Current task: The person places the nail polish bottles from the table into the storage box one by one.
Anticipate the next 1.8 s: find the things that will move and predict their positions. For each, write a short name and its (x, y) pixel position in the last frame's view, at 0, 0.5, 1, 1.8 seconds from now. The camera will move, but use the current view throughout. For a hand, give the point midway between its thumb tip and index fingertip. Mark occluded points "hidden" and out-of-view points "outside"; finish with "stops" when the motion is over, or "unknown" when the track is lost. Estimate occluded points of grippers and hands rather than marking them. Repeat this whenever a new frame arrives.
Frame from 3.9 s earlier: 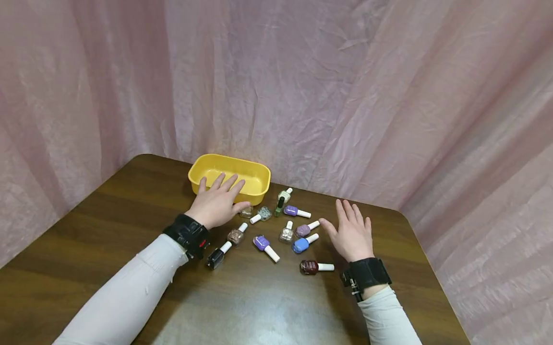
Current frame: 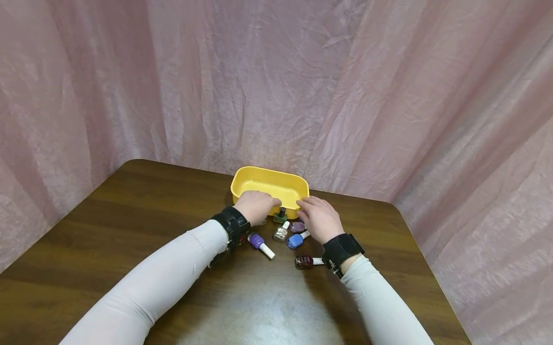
left hand: (270, 210) (269, 209) (259, 202) (240, 201)

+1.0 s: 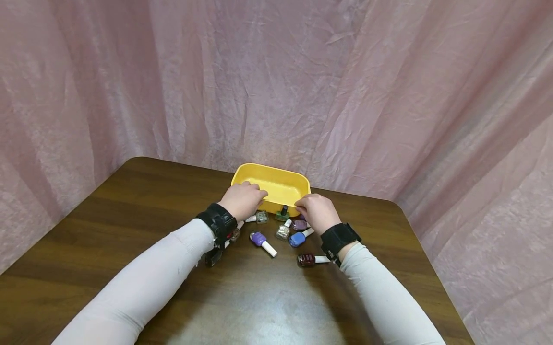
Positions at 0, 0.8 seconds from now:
left hand: (262, 201) (243, 200)

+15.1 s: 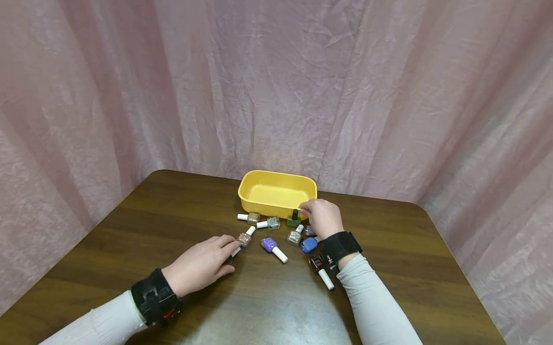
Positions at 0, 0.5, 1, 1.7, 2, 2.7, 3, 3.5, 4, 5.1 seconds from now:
black nail polish bottle with white cap: (231, 257) (231, 256) (230, 260) (232, 249) (238, 232) (256, 198) (258, 188) (259, 186) (260, 189) (264, 195)
left hand: (235, 255) (233, 256) (226, 264) (229, 251) (234, 234) (252, 201) (255, 192) (256, 188) (256, 192) (258, 197)

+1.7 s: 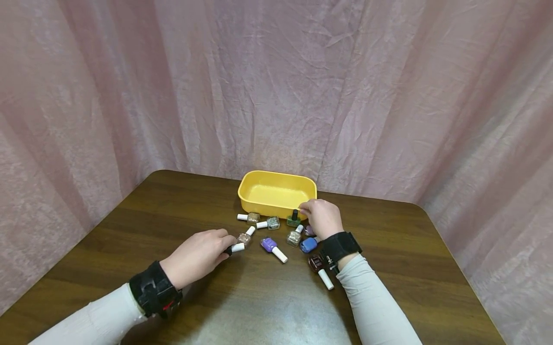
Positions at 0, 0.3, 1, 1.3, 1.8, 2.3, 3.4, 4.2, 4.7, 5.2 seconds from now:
black nail polish bottle with white cap: (232, 249) (238, 232) (256, 198) (258, 188) (259, 186) (260, 189) (264, 195) stops
left hand: (229, 251) (234, 234) (252, 201) (255, 193) (256, 188) (256, 192) (258, 197) (258, 198) (262, 198) (263, 190)

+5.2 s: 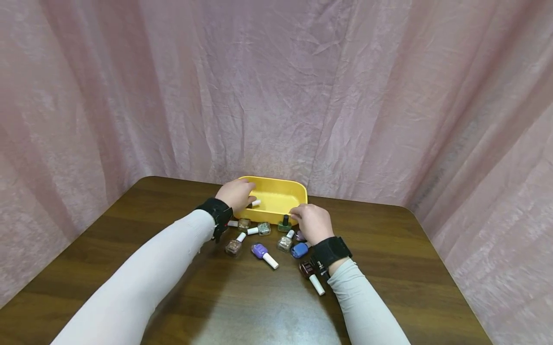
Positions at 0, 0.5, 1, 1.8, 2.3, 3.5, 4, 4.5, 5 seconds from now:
left hand: (254, 195) (254, 193) (258, 198) (256, 219) (249, 236) (239, 251) (235, 251) stops

